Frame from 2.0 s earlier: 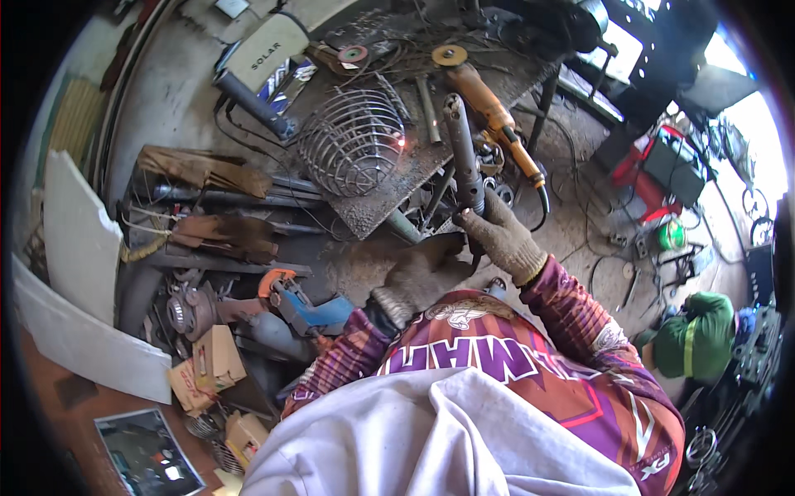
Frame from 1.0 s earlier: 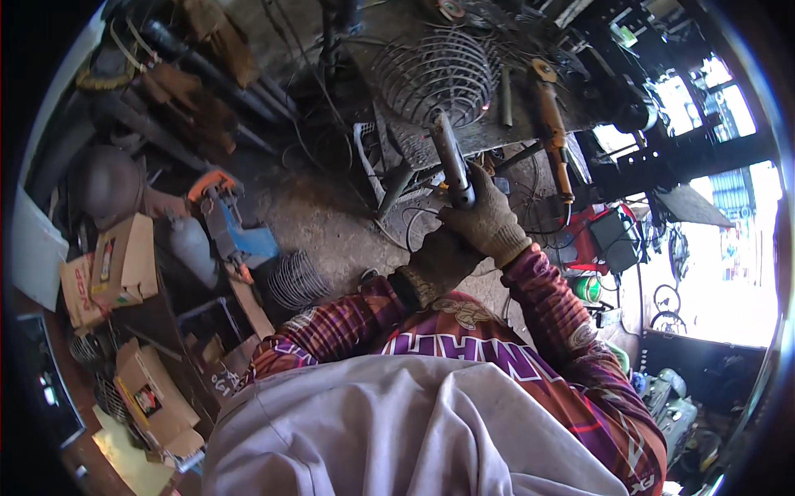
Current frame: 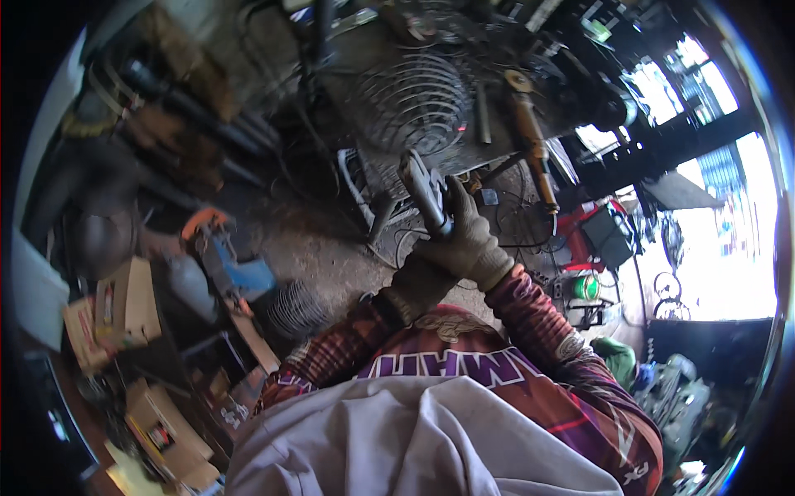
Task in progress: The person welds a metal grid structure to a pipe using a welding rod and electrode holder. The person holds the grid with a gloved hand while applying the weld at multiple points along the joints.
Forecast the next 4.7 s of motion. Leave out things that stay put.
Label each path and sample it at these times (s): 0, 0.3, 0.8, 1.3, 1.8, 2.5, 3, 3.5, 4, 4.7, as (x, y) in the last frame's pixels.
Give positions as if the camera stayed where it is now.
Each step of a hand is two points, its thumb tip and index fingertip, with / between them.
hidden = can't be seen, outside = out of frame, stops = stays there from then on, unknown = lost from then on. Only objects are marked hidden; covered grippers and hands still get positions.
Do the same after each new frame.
welding electrode holder: (425, 193) (520, 219) (633, 267) (651, 280) (645, 239) (637, 196) (634, 185) (632, 192) (631, 192) (640, 179)
left hand: (463, 275)/(458, 248) (506, 292)/(502, 271) (597, 275)/(592, 259) (612, 176)/(600, 163) (534, 141)/(502, 117) (514, 108)/(484, 87) outside unknown
right hand: (422, 246)/(456, 177) (491, 256)/(534, 205) (614, 279)/(626, 260) (632, 285)/(646, 272) (632, 244)/(639, 236) (626, 200)/(634, 192) (622, 186)/(632, 185) (617, 188)/(632, 193) (619, 194)/(630, 191) (643, 200)/(624, 172)

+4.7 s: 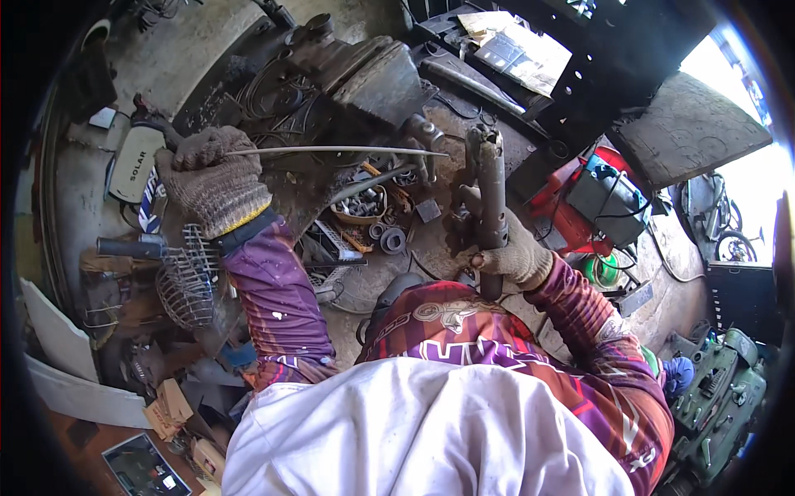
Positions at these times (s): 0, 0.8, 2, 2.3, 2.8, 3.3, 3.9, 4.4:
welding electrode holder: (489, 192) (372, 274) (372, 282) (396, 274) (399, 322) (434, 349) (453, 383) (418, 400)
welding rod: (335, 149) (233, 241) (231, 265) (274, 209) (277, 284) (315, 322) (333, 351) (370, 307)
left hand: (159, 151)/(168, 144) (114, 261)/(114, 257) (129, 273)/(127, 266) (167, 298)/(147, 280) (308, 323)/(315, 307) (351, 365)/(363, 350) (387, 411)/(390, 405) (199, 384)/(179, 354)
right hand: (475, 266)/(457, 189) (356, 346)/(362, 265) (352, 345)/(360, 276) (368, 329)/(390, 268) (373, 363)/(409, 302) (404, 383)/(436, 332) (423, 406)/(437, 391) (389, 402)/(391, 382)

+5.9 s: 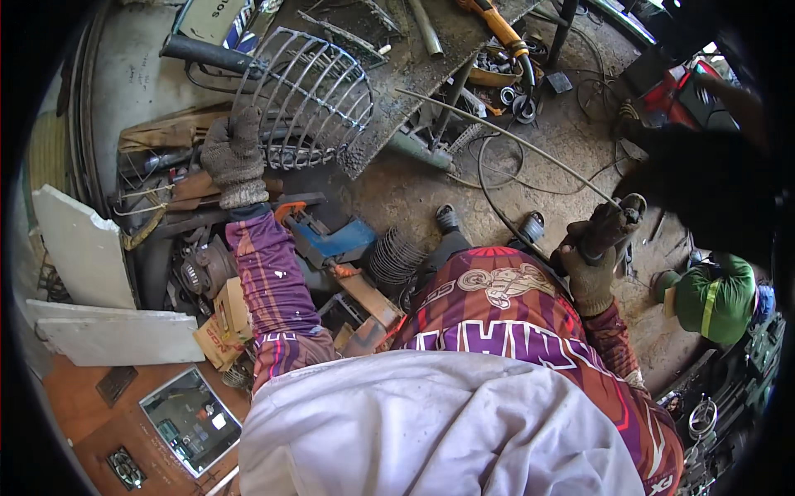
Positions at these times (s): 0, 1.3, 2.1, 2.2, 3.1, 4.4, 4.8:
welding electrode holder: (609, 228) (590, 241) (587, 236) (588, 236) (596, 234) (584, 238) (578, 245)
welding rod: (512, 135) (496, 141) (497, 139) (498, 139) (506, 130) (497, 139) (494, 149)
curved metal wire grid: (304, 102) (318, 93) stops
left hand: (251, 109)/(245, 123) (265, 100)/(253, 117) (267, 99)/(254, 112) stops
right hand: (564, 249)/(571, 230) (538, 253)/(548, 235) (537, 251)/(547, 231) (538, 249)/(548, 231) (546, 251)/(554, 232) (537, 249)/(547, 232) (536, 251)/(546, 235)

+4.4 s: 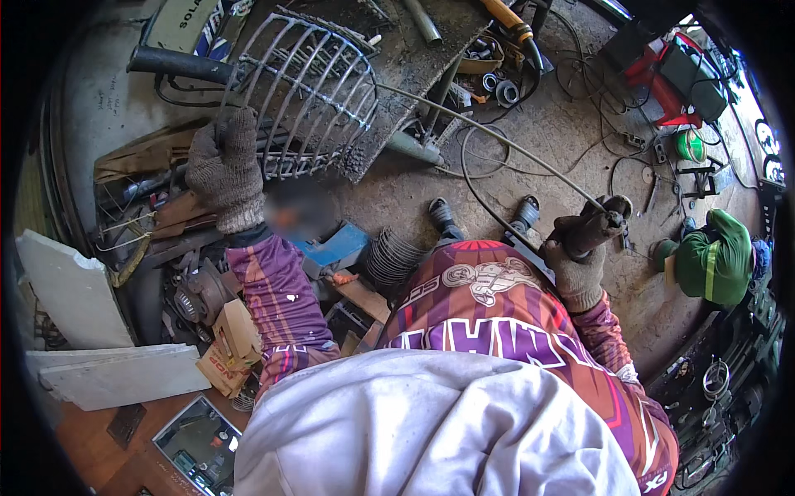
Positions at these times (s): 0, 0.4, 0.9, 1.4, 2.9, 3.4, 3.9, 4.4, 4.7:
welding electrode holder: (594, 229) (589, 237) (598, 203) (597, 231) (593, 230) (594, 228) (593, 232) (591, 231) (594, 225)
welding rod: (497, 134) (494, 144) (508, 114) (500, 133) stops

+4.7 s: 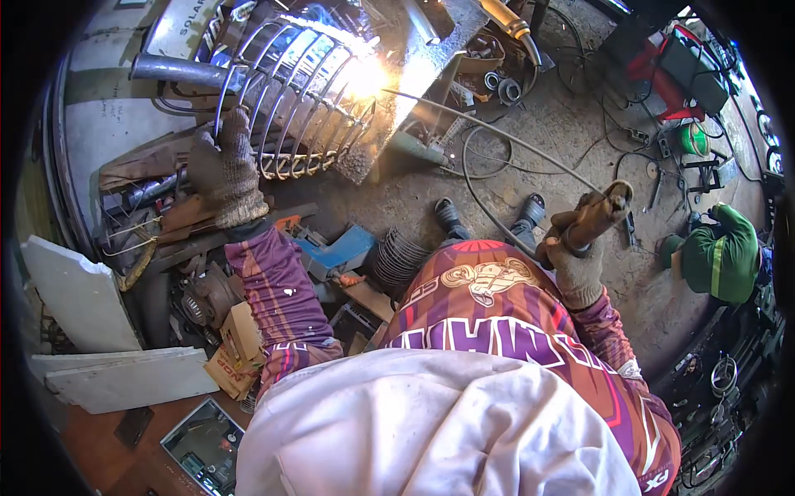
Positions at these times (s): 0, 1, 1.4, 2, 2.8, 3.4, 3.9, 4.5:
welding electrode holder: (595, 217) (596, 218) (594, 216) (600, 225) (590, 231) (602, 232) (589, 232) (586, 225)

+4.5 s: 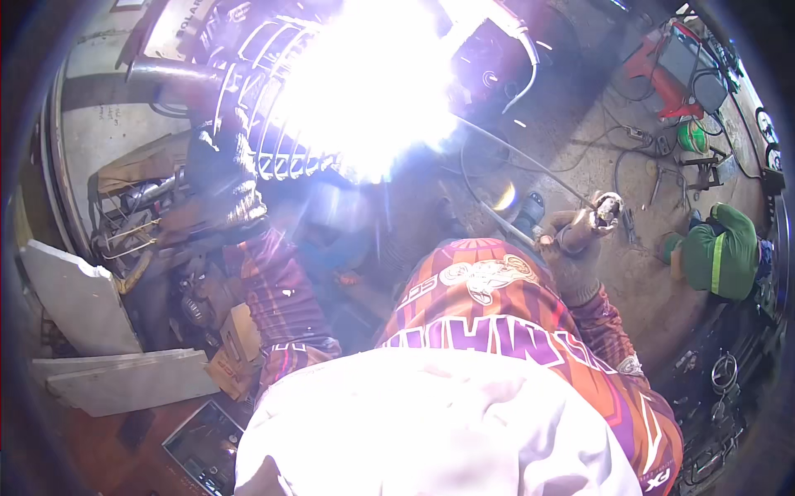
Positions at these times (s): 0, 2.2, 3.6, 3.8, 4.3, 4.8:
welding rod: (493, 136) (497, 131) (505, 122) (494, 126) (490, 131) (489, 132)
left hand: (241, 109)/(228, 110) (223, 114)/(230, 113) (211, 108)/(229, 108) (219, 112)/(230, 112) (242, 101)/(236, 118) (240, 104)/(236, 116)

